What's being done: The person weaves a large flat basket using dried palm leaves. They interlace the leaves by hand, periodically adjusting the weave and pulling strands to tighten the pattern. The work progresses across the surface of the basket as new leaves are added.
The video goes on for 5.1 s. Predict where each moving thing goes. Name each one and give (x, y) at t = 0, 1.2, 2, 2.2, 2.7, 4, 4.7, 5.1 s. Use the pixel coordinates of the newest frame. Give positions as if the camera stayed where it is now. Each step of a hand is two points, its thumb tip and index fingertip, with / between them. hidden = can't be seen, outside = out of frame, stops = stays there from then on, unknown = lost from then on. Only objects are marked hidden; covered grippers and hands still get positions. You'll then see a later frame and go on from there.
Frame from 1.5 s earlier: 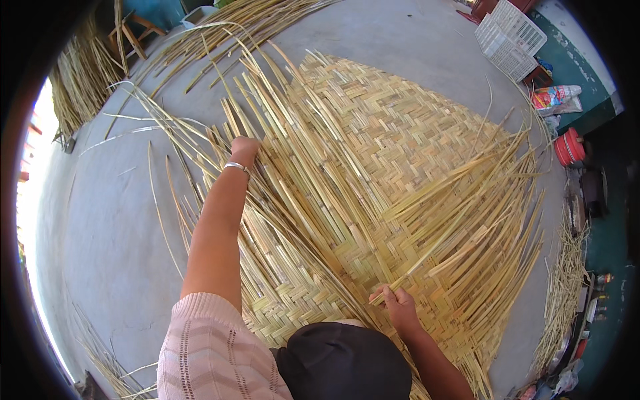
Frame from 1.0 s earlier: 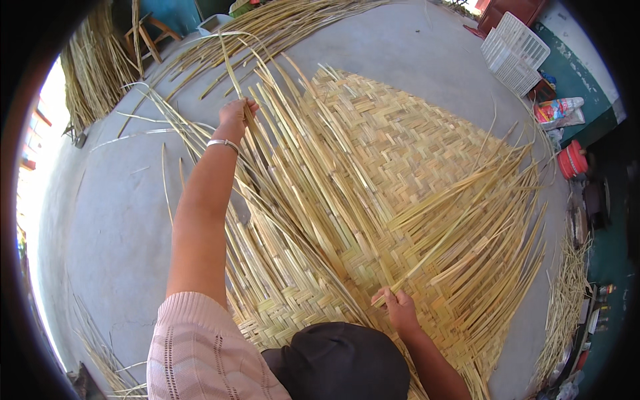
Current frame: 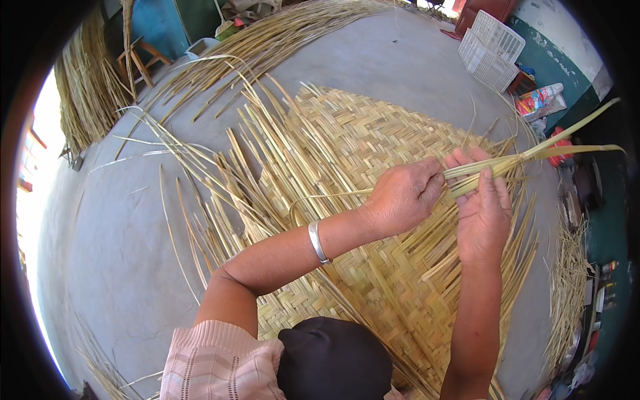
long yellow-green palm leaf strips: (490, 167) (426, 221) (415, 230) (418, 231) (423, 231) (428, 215) (424, 238) (413, 240)
left hand: (440, 180)/(435, 181) (426, 233)/(423, 234) (416, 252)/(413, 252) (417, 255)/(416, 252) (421, 255)/(420, 255) (423, 262)/(421, 266) (426, 259)/(424, 265) (420, 238)/(421, 245)
right hand: (490, 168)/(472, 151) (415, 259)/(400, 260) (400, 276)/(388, 281) (399, 279)/(388, 284) (408, 272)/(399, 277) (413, 282)/(409, 285) (420, 295)/(412, 291) (408, 295)/(395, 301)

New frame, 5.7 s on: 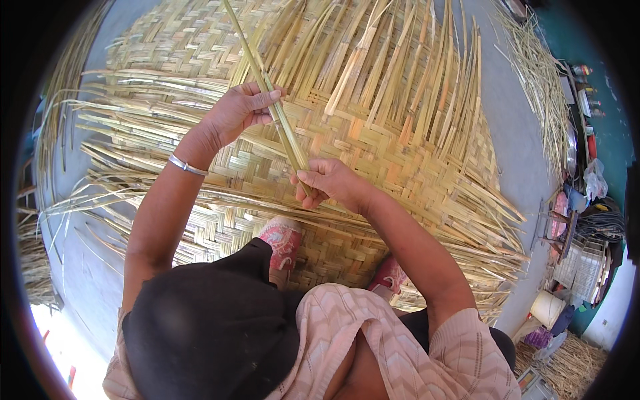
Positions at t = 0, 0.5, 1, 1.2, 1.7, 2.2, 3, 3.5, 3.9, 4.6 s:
long yellow-green palm leaf strips: (266, 88) (299, 65) (353, 46) (356, 44) (343, 42) (282, 40) (225, 69) (218, 75) (217, 75) (212, 75)
left hand: (276, 89)/(281, 93) (290, 53)/(291, 63) (314, 53)/(305, 54) (316, 48)/(305, 51) (321, 49)/(314, 50) (297, 37)/(302, 35) (263, 80)/(267, 74) (263, 86)/(268, 80) (262, 80)/(263, 79) (278, 79)/(273, 76)
right hand: (298, 172)/(294, 182) (319, 138)/(317, 146) (332, 103)/(327, 110) (335, 97)/(330, 103) (328, 96)/(324, 101) (322, 98)/(320, 106) stops

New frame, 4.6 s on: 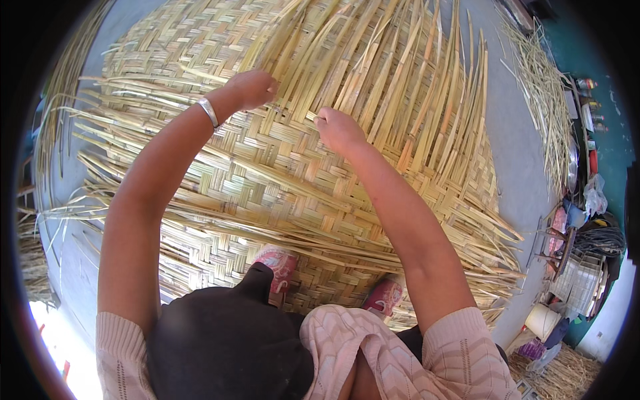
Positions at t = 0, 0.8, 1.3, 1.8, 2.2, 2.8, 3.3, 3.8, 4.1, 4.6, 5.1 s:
long yellow-green palm leaf strips: (205, 92) (226, 87) (233, 93) (237, 92) (237, 89) (240, 88) (244, 86) (244, 87) (245, 94) (242, 94) (228, 92)
pale cream palm leaf strands: (355, 78) (355, 78) (355, 78) (366, 78) (367, 80) (374, 77) (373, 77) (391, 82) (396, 83) (386, 79) (361, 75)
left hand: (274, 97)/(269, 93) (301, 136)/(308, 108) (304, 136)/(309, 114) (317, 132)/(322, 114) (315, 131)/(320, 115) (315, 131)/(319, 115) (313, 129)/(315, 124) (315, 120)/(313, 117) (317, 128)/(316, 120) (309, 141)/(322, 123) (256, 105)/(255, 101)
right hand: (317, 120)/(321, 124) (319, 126)/(319, 125) (351, 104)/(358, 97) (337, 92)/(344, 95) (342, 93)/(344, 94) (348, 95)/(344, 96) (347, 95)/(346, 97) (349, 96)/(344, 97) (350, 97)/(344, 98) (346, 100)/(342, 98) (337, 129)/(344, 108)

